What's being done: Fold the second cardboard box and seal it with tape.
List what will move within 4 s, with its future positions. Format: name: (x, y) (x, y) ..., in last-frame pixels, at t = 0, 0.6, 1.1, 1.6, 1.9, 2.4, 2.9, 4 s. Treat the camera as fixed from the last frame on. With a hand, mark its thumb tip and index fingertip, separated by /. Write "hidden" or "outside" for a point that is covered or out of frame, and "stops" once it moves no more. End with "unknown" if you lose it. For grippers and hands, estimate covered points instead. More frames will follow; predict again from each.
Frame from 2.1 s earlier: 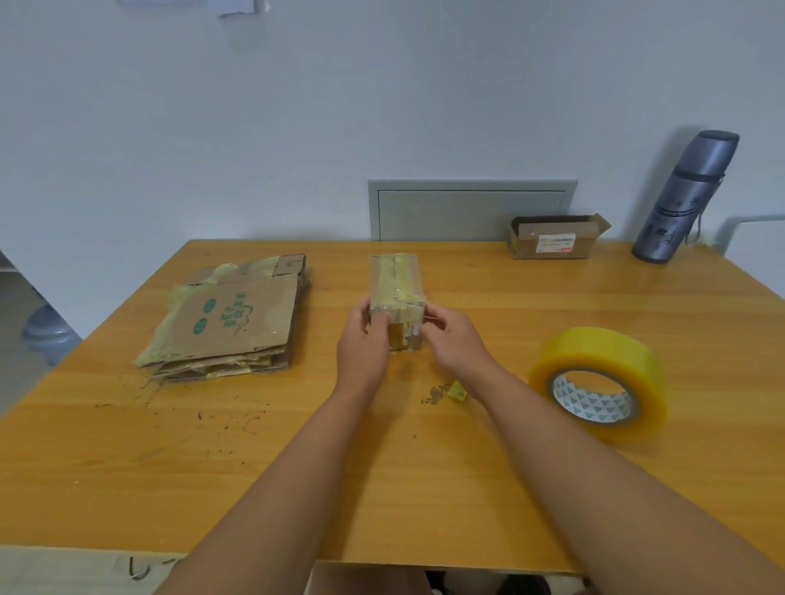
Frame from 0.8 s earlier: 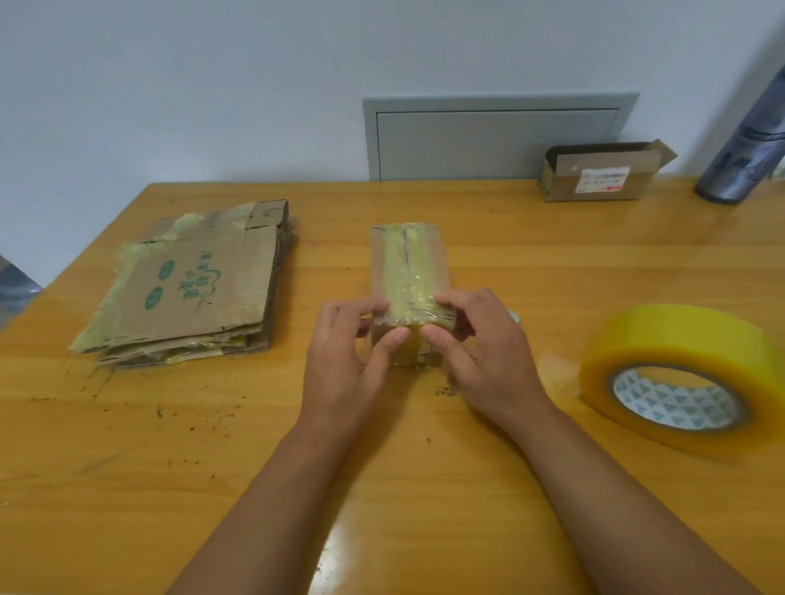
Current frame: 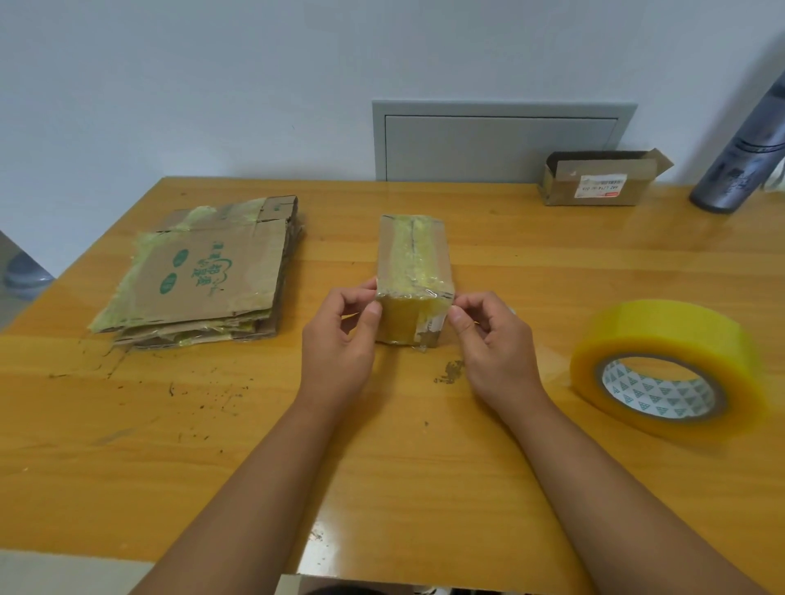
left hand: (374, 305)/(380, 301) (374, 318)/(375, 311) (375, 317)/(383, 319) (386, 315)/(381, 316) (389, 316)/(380, 319) (383, 314)/(380, 320) (431, 301)/(388, 250) (438, 289)/(430, 266)
right hand: (451, 311)/(448, 307) (443, 322)/(444, 326) (455, 318)/(454, 313) (450, 313)/(452, 301) (448, 314)/(447, 317) (443, 312)/(451, 327) (421, 329)/(421, 326) (566, 321)/(599, 301)

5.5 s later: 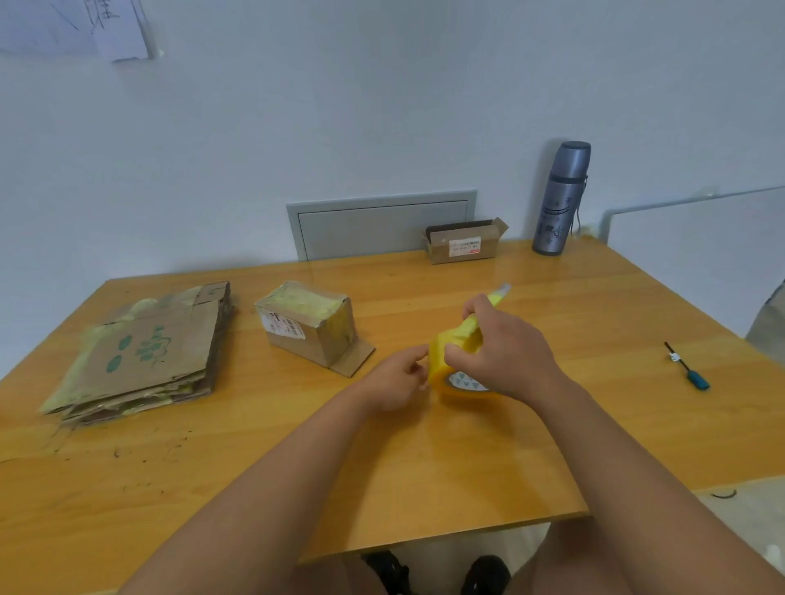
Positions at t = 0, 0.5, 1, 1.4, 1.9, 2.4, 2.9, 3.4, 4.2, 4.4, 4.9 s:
small taped cardboard box: (309, 326) (309, 326) (309, 326) (309, 326) (313, 314) (334, 330) (337, 342) (340, 337) (345, 341) stops
yellow tape roll: (471, 363) (462, 344) (374, 326) (405, 334) (388, 345) (403, 386) (425, 335) (413, 329) (426, 325) (439, 324) (442, 343)
yellow utility knife: (481, 313) (491, 300) (404, 277) (405, 278) (382, 281) (392, 320) (426, 278) (422, 273) (441, 267) (444, 263) (439, 280)
left hand: (424, 366)/(444, 351) (414, 357)/(413, 363) (307, 344)/(305, 354) (293, 312)/(299, 317) (285, 308)/(298, 306) (306, 332)/(309, 336) (302, 313)/(303, 316) (311, 311)/(310, 313) (301, 319)/(303, 320) (311, 321)/(308, 325) (318, 335)/(311, 335)
right hand: (446, 343)/(467, 322) (460, 332)/(473, 307) (357, 322)/(386, 289) (370, 307)/(393, 288) (357, 301)/(366, 289) (366, 341)/(379, 332) (382, 314)/(412, 283) (383, 322)/(404, 276) (408, 313)/(421, 274) (411, 312)/(422, 271) (410, 330)/(420, 294)

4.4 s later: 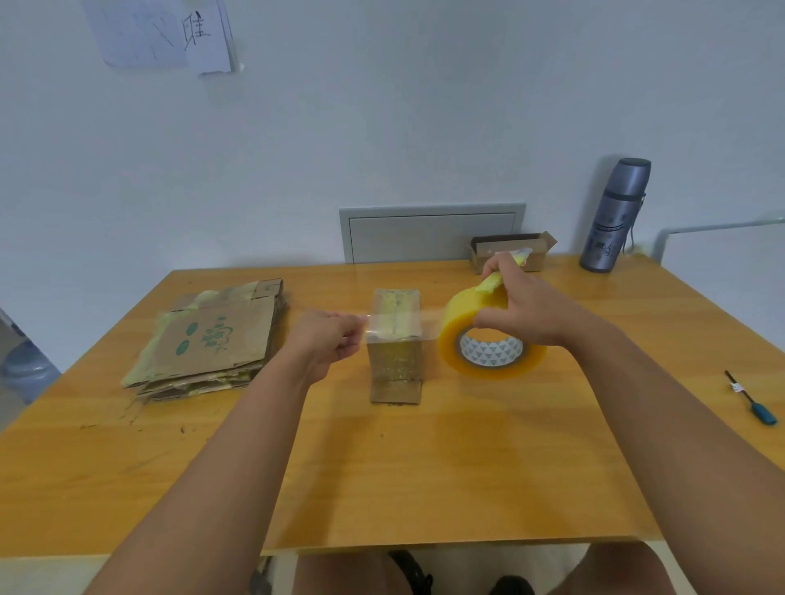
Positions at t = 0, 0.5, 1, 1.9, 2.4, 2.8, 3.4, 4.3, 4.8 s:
small taped cardboard box: (395, 343) (395, 343) (406, 328) (394, 316) (392, 312) (387, 310) (384, 306) stops
yellow tape roll: (491, 334) (490, 353) (477, 362) (542, 381) stops
yellow utility knife: (502, 275) (494, 291) (488, 305) (584, 324) (524, 280) (460, 266) (428, 296) (419, 299) (416, 296)
left hand: (365, 322)/(362, 325) (370, 336)/(363, 335) (398, 351)/(401, 335) (387, 333)/(382, 322) (384, 337)/(384, 320) (385, 339)/(381, 322) (382, 334)/(378, 317) (375, 343)/(381, 315) (377, 341)/(382, 316)
right hand: (466, 320)/(478, 281) (462, 337)/(473, 303) (454, 348)/(467, 316) (540, 374)/(554, 329) (479, 319)/(499, 286) (447, 268)/(451, 300) (422, 286)/(416, 303) (406, 296)/(405, 308) (413, 296)/(415, 269)

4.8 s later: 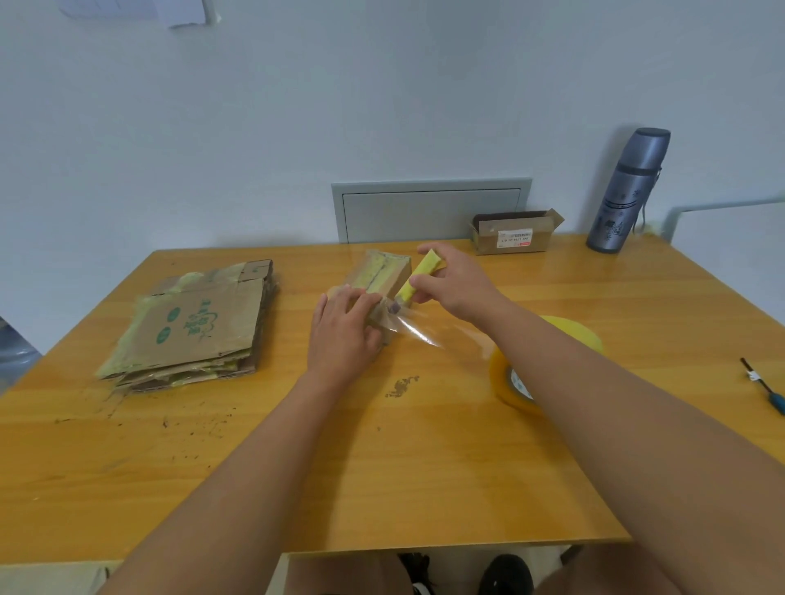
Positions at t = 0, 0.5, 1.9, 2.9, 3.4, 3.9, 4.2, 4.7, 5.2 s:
small taped cardboard box: (378, 287) (376, 287) (366, 285) (348, 298) (352, 295) (353, 303) (350, 314) (354, 316) (356, 317)
yellow utility knife: (416, 280) (419, 281) (433, 296) (417, 275) (397, 294) (401, 305) (407, 309) (410, 293) (418, 296)
left hand: (374, 328)/(379, 301) (371, 328)/(378, 299) (365, 315)/(371, 284) (361, 310)/(364, 285) (368, 324)/(335, 280) (340, 322)/(327, 293) (348, 318)/(342, 311) (349, 329)/(340, 312) (333, 327)/(327, 316)
right hand: (412, 280)/(414, 250) (410, 271)/(426, 269) (429, 311)/(418, 286) (404, 281)/(400, 275) (377, 318)/(376, 294) (372, 334)/(378, 305) (371, 319)/(388, 313) (371, 321)/(382, 300) (389, 318)/(394, 301)

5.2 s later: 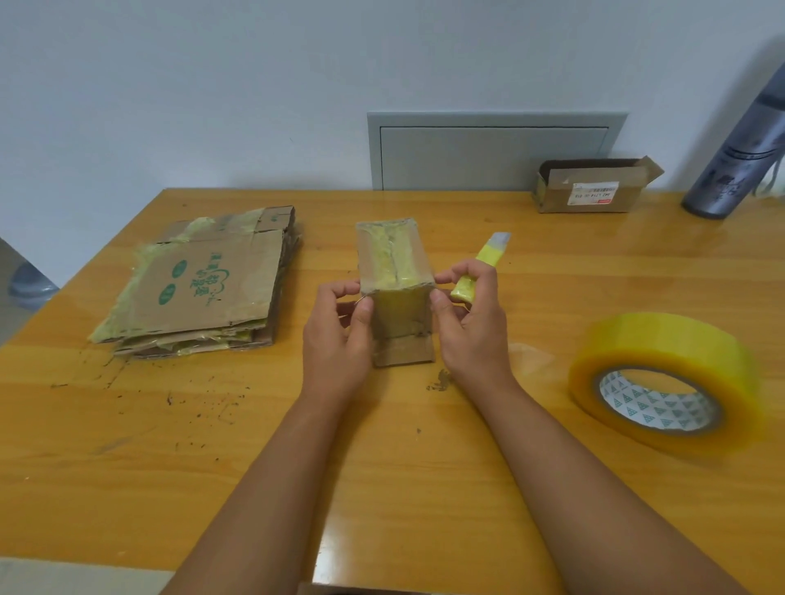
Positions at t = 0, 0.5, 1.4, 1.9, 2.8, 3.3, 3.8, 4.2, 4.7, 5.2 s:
small taped cardboard box: (396, 290) (396, 293) (394, 285) (395, 283) (397, 241) (390, 269) (382, 282) (381, 276) (383, 273) (446, 252)
yellow utility knife: (480, 267) (478, 266) (473, 277) (471, 281) (496, 272) (483, 287) (475, 298) (472, 264) (483, 251) (587, 115)
left hand: (366, 300)/(360, 286) (353, 297)/(363, 292) (363, 287)/(370, 292) (361, 286)/(378, 306) (353, 286)/(355, 273) (343, 283)/(340, 271) (342, 309)/(287, 262) (351, 289)/(316, 253) (367, 285)/(333, 260) (427, 269)/(417, 206)
right hand: (438, 292)/(448, 272) (442, 295)/(449, 275) (420, 286)/(437, 277) (428, 279)/(442, 276) (460, 256)/(478, 257) (444, 277)/(464, 279) (430, 304)/(449, 292) (416, 301)/(435, 265) (425, 294)/(439, 257) (524, 192)/(545, 149)

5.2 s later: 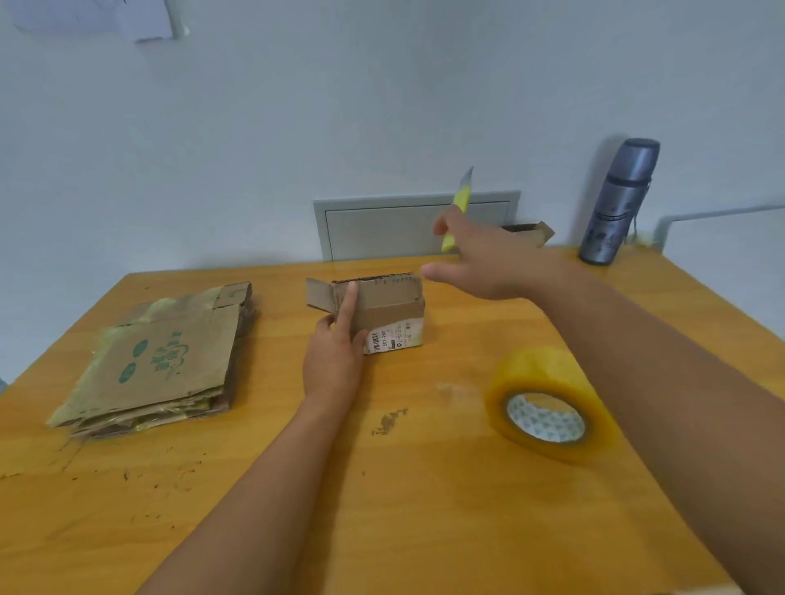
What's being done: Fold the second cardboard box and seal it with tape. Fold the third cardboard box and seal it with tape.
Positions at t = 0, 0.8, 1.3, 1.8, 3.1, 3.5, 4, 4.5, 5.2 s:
small taped cardboard box: (378, 313) (422, 263) (426, 243) stops
yellow utility knife: (457, 210) (508, 284) (508, 285) (513, 282) (316, 386) (344, 361) (403, 310) (412, 356) (411, 349)
larger cardboard box with green print: (157, 352) (157, 352) (157, 352) (157, 352) (197, 353) (188, 250) (279, 352) (306, 380) (311, 386)
left hand: (365, 328)/(349, 279) (414, 277)/(403, 241) (418, 257)/(408, 222) (405, 278)/(386, 241) (197, 400)/(189, 377) (42, 304)/(67, 322) (120, 402)/(152, 413) (150, 409)/(146, 367) (215, 426)/(160, 363)
right hand: (422, 264)/(436, 232) (479, 315)/(487, 291) (478, 315)/(487, 291) (479, 313)/(490, 290) (297, 426)/(294, 411) (313, 394)/(331, 338) (386, 305)/(388, 276) (395, 349)/(390, 321) (397, 350)/(385, 316)

